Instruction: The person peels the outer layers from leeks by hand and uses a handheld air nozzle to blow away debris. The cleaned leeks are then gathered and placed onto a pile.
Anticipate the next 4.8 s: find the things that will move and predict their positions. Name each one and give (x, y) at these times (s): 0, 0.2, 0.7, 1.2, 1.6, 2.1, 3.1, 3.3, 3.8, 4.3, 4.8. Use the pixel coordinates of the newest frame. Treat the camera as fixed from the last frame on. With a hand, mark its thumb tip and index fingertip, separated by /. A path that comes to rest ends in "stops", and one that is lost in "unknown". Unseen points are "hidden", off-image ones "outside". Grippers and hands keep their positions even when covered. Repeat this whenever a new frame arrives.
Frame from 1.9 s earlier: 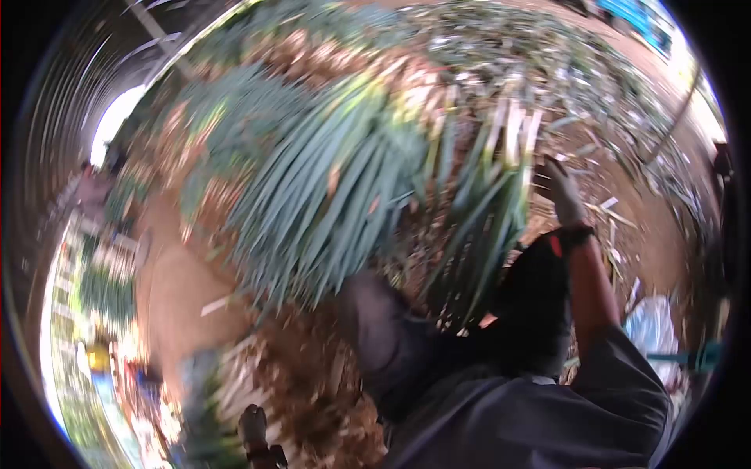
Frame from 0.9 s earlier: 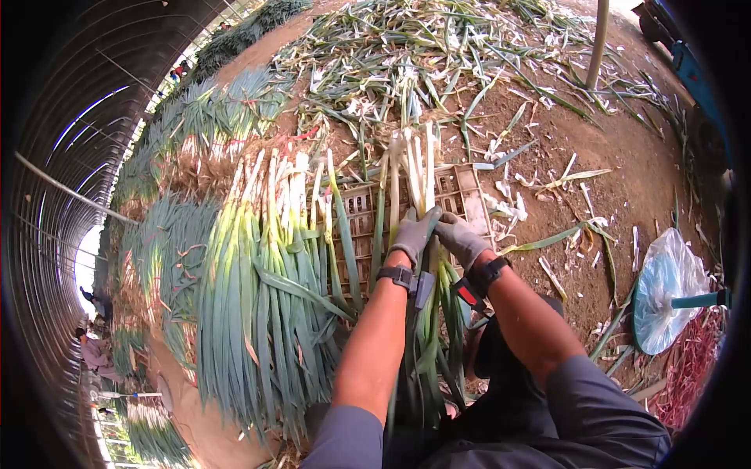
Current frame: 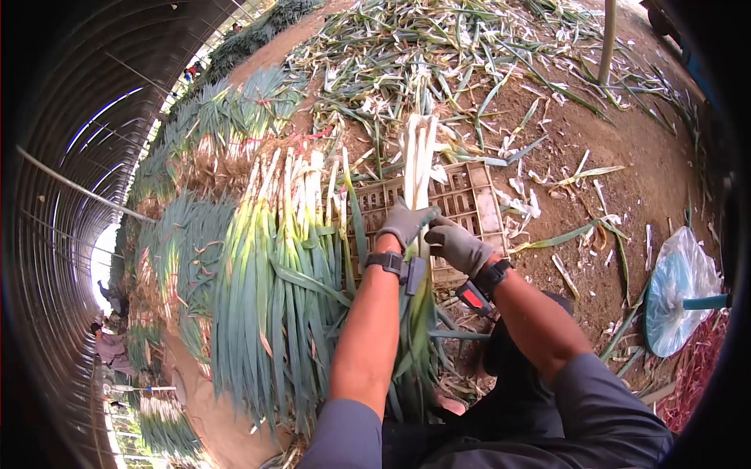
bunch of peeled leeks: (415, 229) (377, 229) (368, 222) (393, 235) (366, 222) (355, 283) (261, 396) (290, 403) (323, 409) (302, 421) outside
loose outer leek leaves: hidden hidden hidden (543, 285) (527, 259) (587, 201) (603, 222) (575, 284) (520, 159) stops
left hand: (437, 209)/(416, 207) (400, 207)/(393, 190) (405, 284)/(371, 227) (432, 341)/(397, 285) (420, 400)/(391, 312) (378, 433)/(358, 373) (256, 445)/(227, 421) (283, 447)/(251, 421) (307, 457)/(279, 428) outside/(241, 456) outside
right hand: (425, 232)/(415, 221) (411, 220)/(392, 209) (390, 200)/(373, 198) (419, 303)/(391, 274) (652, 79)/(563, 23) (558, 122)/(527, 130) (609, 242)/(604, 245) (592, 306)/(591, 309) (340, 360)/(316, 314) (322, 339)/(320, 315) (287, 448)/(281, 438)

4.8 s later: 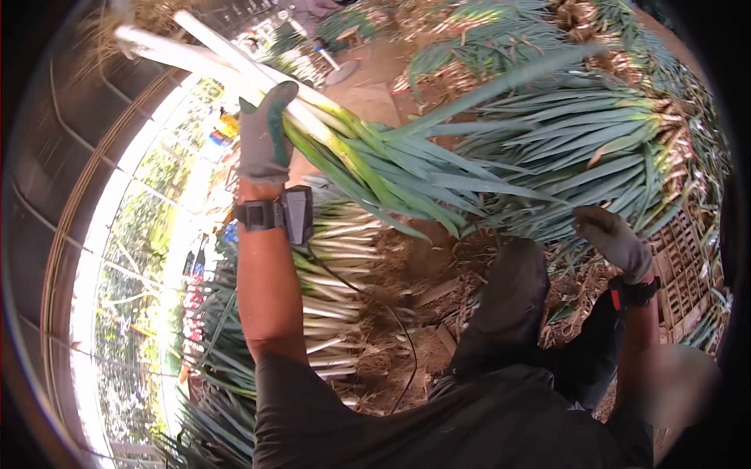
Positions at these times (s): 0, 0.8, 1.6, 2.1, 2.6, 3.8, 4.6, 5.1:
bunch of peeled leeks: (311, 129) (259, 335) hidden hidden hidden hidden hidden hidden
handheld air nozzle with hose: hidden hidden hidden hidden (557, 431) (592, 441) hidden (671, 336)
thin green leek stalk: (671, 219) (671, 219) (671, 219) (671, 219) (672, 203) (692, 216) hidden hidden
left hand: (287, 88)/(289, 82) (269, 334)/(277, 321) (324, 299)/(319, 295) (646, 262)/(643, 234) (658, 210)/(654, 196) (660, 219)/(663, 202) unknown
right hand: (583, 229)/(577, 215) (609, 238)/(605, 240) (647, 358)/(644, 356) (562, 425)/(557, 425) (564, 428)/(556, 430) (584, 443)/(595, 439) unknown

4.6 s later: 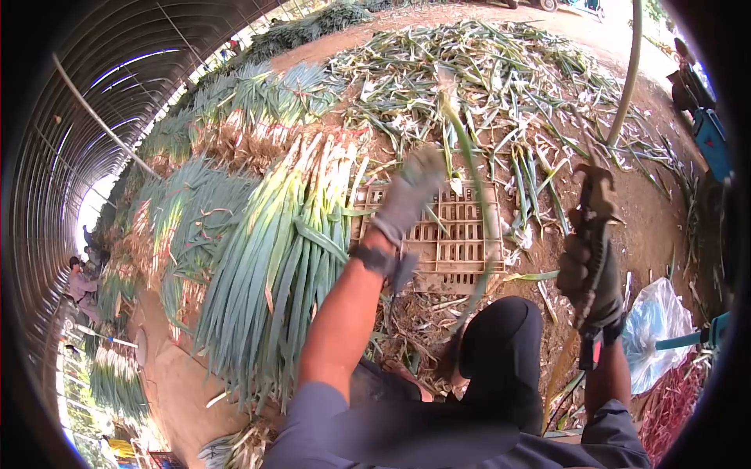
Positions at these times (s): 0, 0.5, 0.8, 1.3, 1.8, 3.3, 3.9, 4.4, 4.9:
handheld air nozzle with hose: (594, 205) (448, 331) (456, 260) (444, 203) (444, 223) (467, 228) (478, 233) (472, 224) (463, 236)
single leek: hidden hidden hidden hidden (380, 219) (438, 204) (453, 203) (457, 212) (447, 241)
single leek: hidden hidden hidden hidden (369, 222) (397, 206) (387, 226) stops
left hand: (450, 170)/(445, 160) (437, 316)/(436, 306) (355, 270)/(344, 252) (334, 210)/(311, 206) (382, 249)/(362, 222) (435, 210)/(422, 203) (451, 229)/(444, 208) (453, 225)/(441, 207) (455, 264)/(440, 241)
right hand: (597, 224)/(574, 213) (449, 359)/(433, 359) (463, 274)/(448, 290) (446, 218)/(439, 237) (442, 244)/(442, 251) (470, 243)/(468, 247) (477, 244)/(480, 245) (471, 235)/(478, 238) (461, 244)/(464, 246)

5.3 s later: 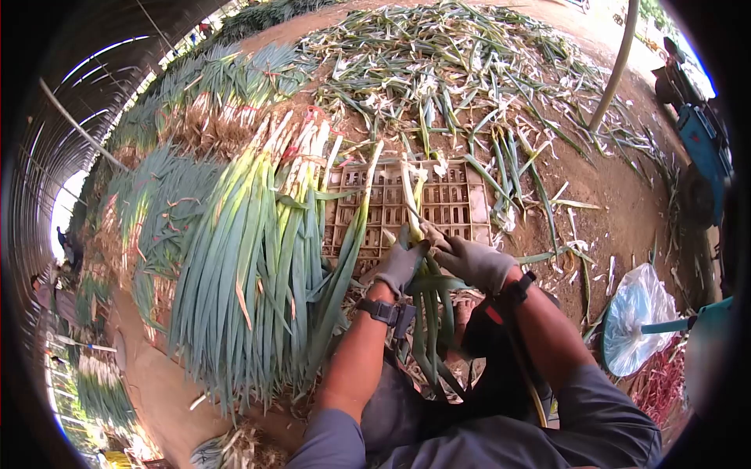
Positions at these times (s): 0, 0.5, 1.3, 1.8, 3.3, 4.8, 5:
handheld air nozzle with hose: (434, 237) (423, 199) (476, 190) (410, 238) (400, 212) (432, 222) (427, 209)
single leek: (415, 225) (417, 226) (440, 199) (440, 206) stops
single leek: (363, 211) (363, 211) (363, 211) (356, 218) (376, 235) (412, 218) (400, 223)
left hand: (430, 241)/(421, 223) (432, 262)/(424, 242) (448, 225)/(436, 207) (361, 235)/(349, 229) (386, 267)/(370, 244) (417, 238)/(405, 211) (399, 234)/(384, 214)
right hand: (437, 255)/(450, 253) (422, 210)/(431, 212) (480, 201)/(479, 218) (418, 254)/(423, 262) (396, 224)/(406, 226) (436, 233)/(446, 252) (429, 221)/(434, 242)

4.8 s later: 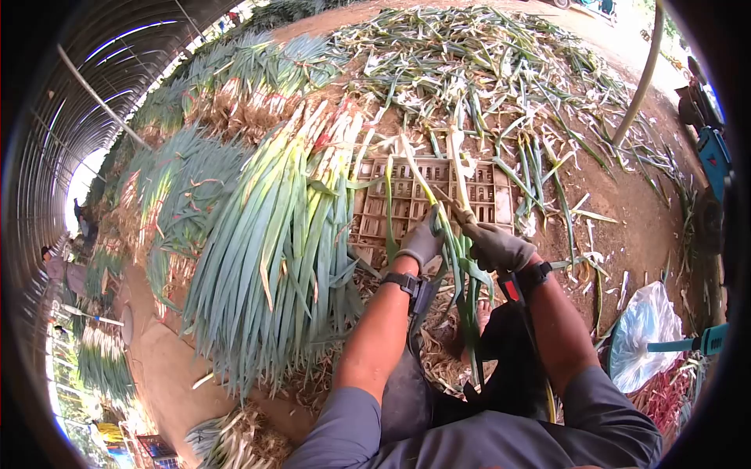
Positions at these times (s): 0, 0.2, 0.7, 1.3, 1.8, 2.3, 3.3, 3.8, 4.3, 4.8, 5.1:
handheld air nozzle with hose: (462, 216) (459, 203) (461, 194) (458, 187) (435, 184) (426, 190) (445, 189) (424, 199) (447, 177) (459, 166) (457, 202)
single leek: (440, 213) (430, 216) (467, 196) stops
handful of unpeeled leeks: hidden hidden (267, 168) (273, 156) (284, 160) (335, 159) (373, 180) stops
single leek: hidden hidden hidden hidden hidden hidden hidden (355, 176) (292, 93) (368, 99) (416, 171)
left hand: (444, 233)/(434, 206) (427, 227)/(414, 207) (389, 209)/(382, 209) (274, 167)/(242, 158) (292, 172)/(264, 152) (351, 192)/(330, 160) (405, 186)/(403, 186) (357, 187)/(353, 190) (307, 107)/(299, 100) (375, 110)/(361, 101) (425, 183)/(408, 173)
right hand: (465, 227)/(473, 246) (460, 215)/(463, 236) (463, 211)/(466, 224) (461, 200)/(462, 214) (440, 199)/(443, 214) (428, 203)/(432, 216) (449, 201)/(451, 217) (429, 212)/(434, 225) (455, 188)/(444, 201) (465, 183)/(453, 199) (460, 210)/(459, 228)

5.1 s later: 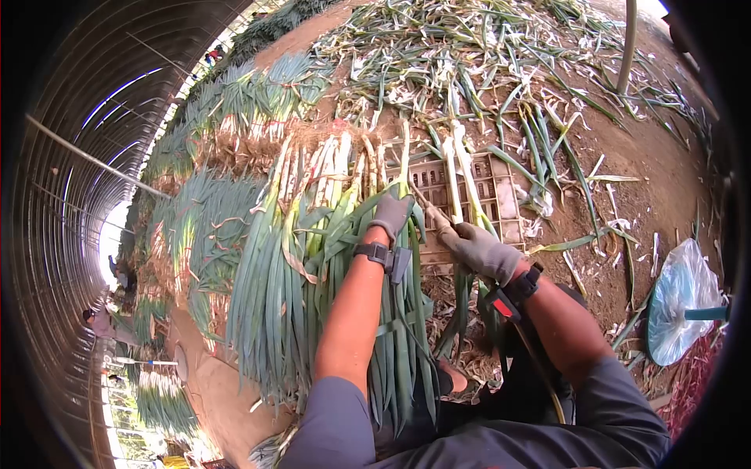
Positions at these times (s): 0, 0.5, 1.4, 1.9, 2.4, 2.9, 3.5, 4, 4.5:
handheld air nozzle with hose: (439, 220) (435, 211) (434, 210) (468, 161) (436, 226) (423, 224) (417, 233) (420, 228) (419, 213)
single leek: (402, 188) (409, 216) (412, 244) (431, 179) (439, 210) stops
single leek: hidden hidden hidden hidden hidden hidden (355, 198) (369, 200) (375, 198)
left hand: (414, 198)/(397, 189) (415, 224)/(403, 202) (421, 268)/(404, 240) (444, 183)/(434, 177) (393, 226)/(378, 217) (360, 181)/(354, 181) (376, 215)/(365, 216) (382, 217)/(367, 216) (381, 209)/(377, 201)
right hand: (441, 232)/(449, 245) (435, 221)/(449, 234) (433, 215)/(444, 226) (477, 184)/(467, 200) (434, 230)/(446, 244) (424, 232)/(446, 250) (420, 245)/(437, 253) (423, 238)/(441, 250) (429, 224)/(437, 237)

